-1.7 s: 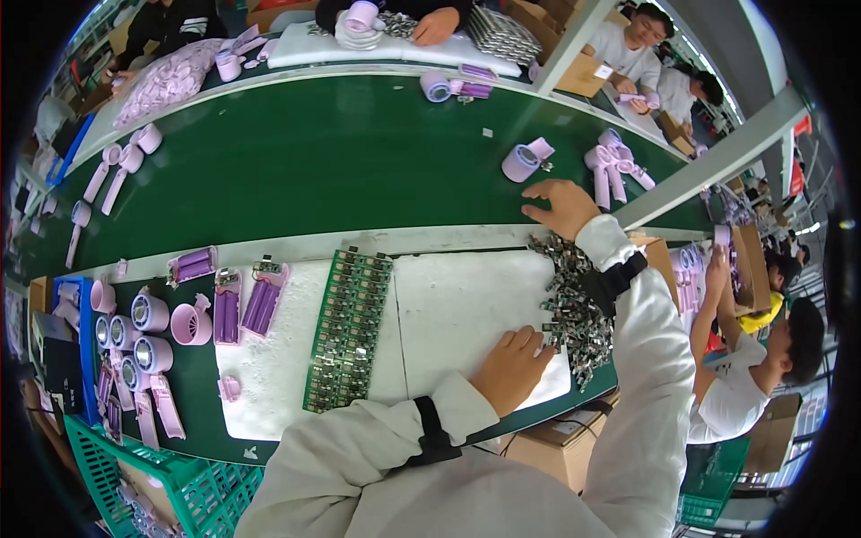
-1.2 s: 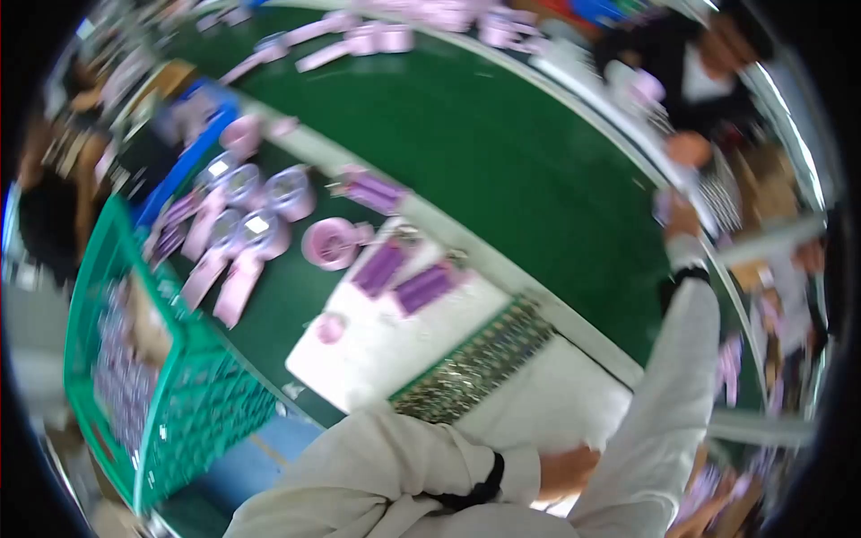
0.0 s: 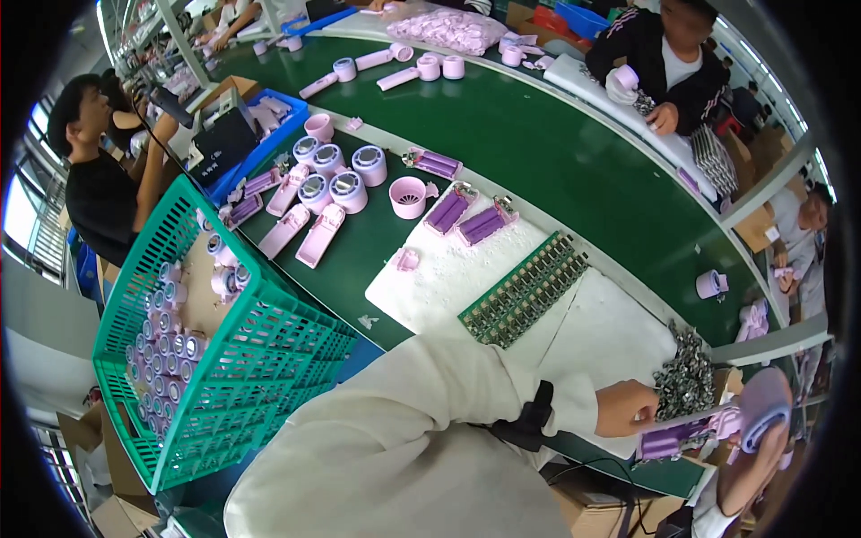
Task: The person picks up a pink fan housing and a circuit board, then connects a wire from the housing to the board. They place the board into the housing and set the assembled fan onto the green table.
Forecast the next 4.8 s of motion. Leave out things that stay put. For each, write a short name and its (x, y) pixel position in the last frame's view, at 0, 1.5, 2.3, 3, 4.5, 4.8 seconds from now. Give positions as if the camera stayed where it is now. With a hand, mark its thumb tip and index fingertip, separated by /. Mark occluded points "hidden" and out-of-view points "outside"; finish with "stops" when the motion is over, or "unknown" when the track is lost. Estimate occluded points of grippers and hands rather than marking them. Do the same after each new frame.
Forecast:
pink fan housing with purple batteries: (720, 424) (608, 374) (599, 378) (585, 379) (605, 376) (605, 379)
small green circuit board: hidden (621, 385) (605, 389) (603, 384) (607, 402) (603, 406)
left hand: (647, 426)/(642, 421) (592, 371)/(598, 364) (583, 374)/(595, 364) (564, 381)/(579, 380) (589, 386)/(599, 381) (584, 390)/(596, 386)
right hand: (770, 427)/(774, 399) (607, 380)/(619, 374) (590, 390)/(604, 371) (593, 391)/(601, 371) (596, 394)/(610, 384) (597, 395)/(607, 386)

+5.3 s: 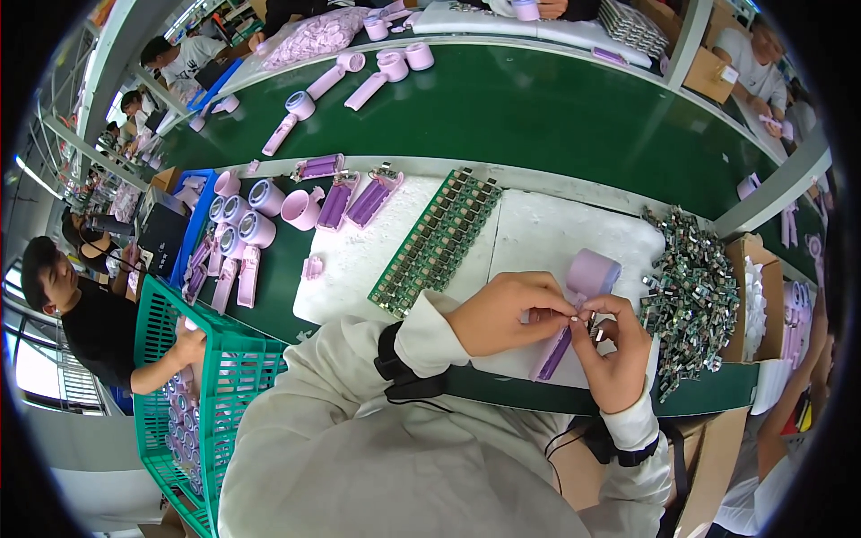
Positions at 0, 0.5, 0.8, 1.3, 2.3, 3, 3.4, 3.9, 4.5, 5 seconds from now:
pink fan housing with purple batteries: (579, 307) (575, 306) (560, 294) (562, 297) (564, 301) (564, 302) (565, 297) (570, 297) (573, 310) (554, 305)
small green circuit board: (592, 324) (598, 321) (585, 293) (577, 294) (579, 288) (579, 298) (581, 292) (581, 292) (584, 304) (561, 299)
left hand: (556, 329)/(575, 316) (556, 320)/(565, 311) (552, 305)/(558, 296) (553, 311)/(563, 300) (561, 308)/(564, 298) (566, 316)/(564, 309) (564, 309)/(564, 300) (568, 314)/(566, 305) (572, 319)/(568, 312) (551, 318)/(550, 309)
right hand: (576, 327)/(589, 307) (579, 327)/(592, 301) (574, 321)/(587, 286) (573, 320)/(583, 282) (581, 317)/(591, 282) (588, 317)/(588, 293) (587, 313)/(586, 292) (592, 312)/(588, 292) (589, 325)/(588, 309) (567, 326)/(563, 304)

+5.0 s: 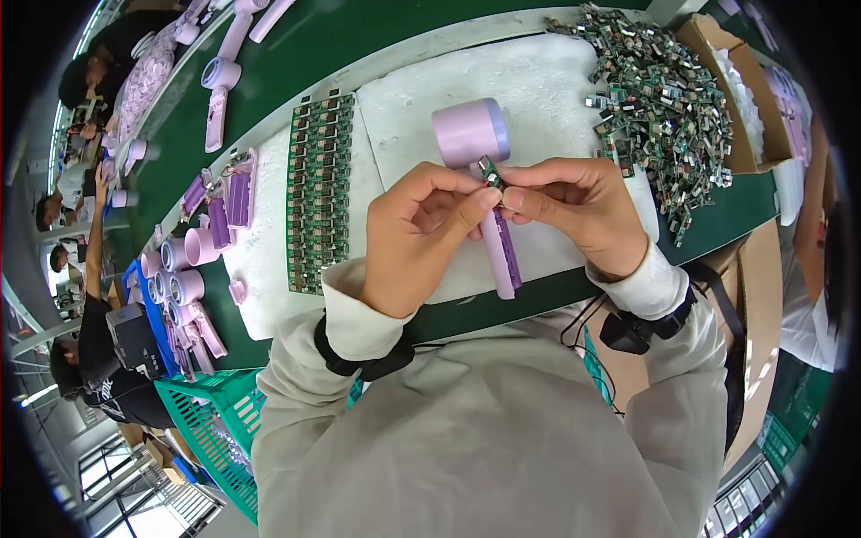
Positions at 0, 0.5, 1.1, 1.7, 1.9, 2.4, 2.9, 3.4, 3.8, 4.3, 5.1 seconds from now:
pink fan housing with purple batteries: (484, 186) (479, 183) (474, 182) (469, 182) (472, 183) (471, 183) (475, 184) (479, 191) (482, 193) (482, 192) (461, 187)
small green circuit board: (490, 174) (483, 171) (479, 166) (472, 168) (479, 167) (475, 164) (490, 168) (489, 175) (504, 175) (500, 177) (433, 194)
left hand: (488, 204)/(482, 193) (477, 202)/(477, 184) (484, 204)/(476, 184) (474, 201)/(467, 184) (475, 199)/(468, 183) (480, 205)/(472, 187) (479, 203)/(474, 189) (484, 205)/(476, 194) (486, 205)/(479, 193) (488, 209)/(483, 193) (432, 201)/(440, 156)
right hand: (515, 204)/(497, 178) (511, 190)/(492, 165) (579, 137)/(541, 145) (777, 99)/(776, 167) (664, 132)/(644, 228) (513, 182)/(511, 175) (511, 189)/(493, 166) (513, 198)/(500, 168) (518, 204)/(509, 173) (516, 204)/(501, 158) (484, 203)/(462, 181)

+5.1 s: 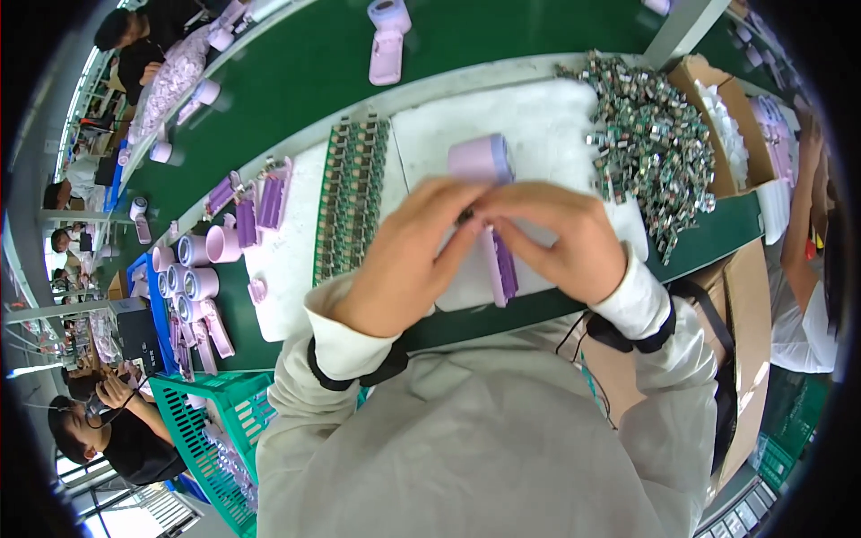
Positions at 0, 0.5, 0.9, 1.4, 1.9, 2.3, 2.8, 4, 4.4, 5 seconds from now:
pink fan housing with purple batteries: (490, 213) (480, 230) (470, 230) (465, 229) (466, 222) (477, 222) (467, 213) (448, 17) (480, 18) (517, 21)
small green circuit board: (465, 217) (460, 243) (453, 246) (445, 245) (454, 237) (467, 239) (460, 229) hidden hidden hidden
pink fan housing: (387, 38) (387, 38) (387, 38) (387, 38) (387, 38) (387, 38) (387, 38) (584, 12) (604, 32) (550, 51)
left hand: (464, 222)/(476, 184) (464, 255)/(471, 228) (454, 258)/(460, 229) (463, 253)/(472, 223) (471, 252)/(478, 224) (475, 267)/(478, 233) (472, 262)/(473, 230) (497, 55)/(467, 31) (472, 38)/(449, 50) (451, 70)/(446, 94)
right hand: (507, 228)/(491, 207) (491, 250)/(483, 227) (488, 252)/(481, 228) (506, 248)/(511, 231) (510, 244)/(513, 229) (511, 259)/(512, 248) (497, 261)/(502, 244) (550, 77)/(544, 68) (583, 84)/(577, 81) (552, 102)/(546, 96)

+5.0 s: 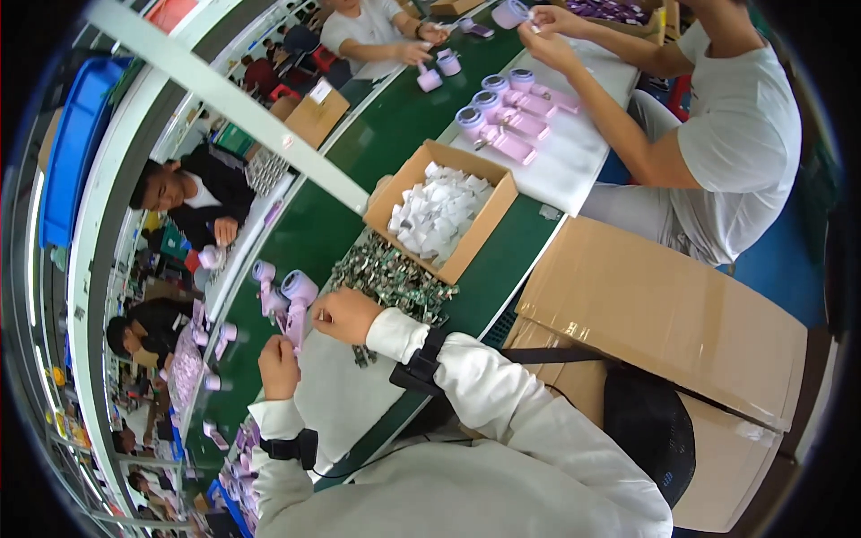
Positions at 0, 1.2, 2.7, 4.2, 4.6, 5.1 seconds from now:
pink fan housing with purple batteries: (278, 304) (278, 304) (278, 304) (275, 299) (242, 308) (242, 308)
pink fan housing: (297, 305) (334, 383) (303, 400) (300, 400) stops
small green circuit board: hidden (311, 306) (328, 402) (334, 402) (340, 398) (331, 396)
left hand: (283, 339)/(293, 350) (322, 311)/(319, 305) (330, 410)/(324, 395) (338, 407)/(329, 393) (344, 404)/(332, 389) (338, 399)/(333, 384)
right hand: (317, 330)/(319, 324) (347, 393)/(345, 389) (345, 396)/(334, 391) (335, 284)/(328, 268) (322, 301)/(322, 284) (342, 403)/(325, 396)

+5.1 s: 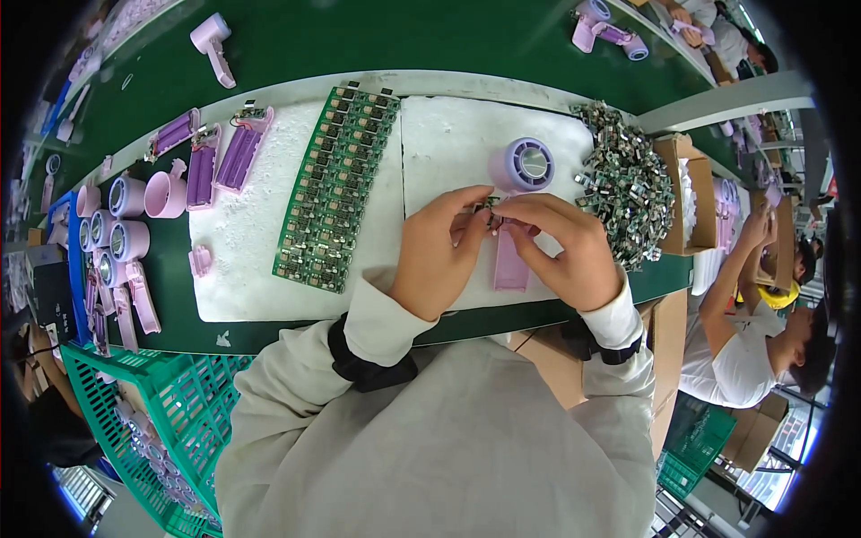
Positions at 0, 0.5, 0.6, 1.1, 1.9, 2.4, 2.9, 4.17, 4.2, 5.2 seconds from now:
pink fan housing: (517, 208) (520, 202) (519, 202) (513, 200) (512, 204) (509, 207) (528, 217) (525, 46) stops
small green circuit board: (486, 206) (491, 197) (491, 198) (486, 205) (497, 211) (497, 215) hidden (500, 44) stops
pink fan housing: (213, 44) (213, 44) (213, 44) (213, 44) (213, 44) (213, 44) (213, 44) (354, 40) (384, 43) (490, 246)
left hand: (485, 217)/(489, 190) (486, 213)/(491, 193) (486, 215)/(492, 195) (485, 218)/(492, 197) (491, 227)/(505, 205) (489, 232)/(514, 203) (497, 258)/(518, 205) (445, 239)/(447, 212) (440, 239)/(442, 212) (546, 237)/(560, 220)
right hand: (512, 239)/(504, 210) (508, 231)/(507, 213) (515, 221)/(516, 207) (511, 233)/(515, 217) (525, 226)/(525, 214) (516, 234)/(519, 224) (526, 231)/(527, 216) (407, 77)/(413, 50) (435, 102)/(438, 73) (461, 308)/(471, 282)

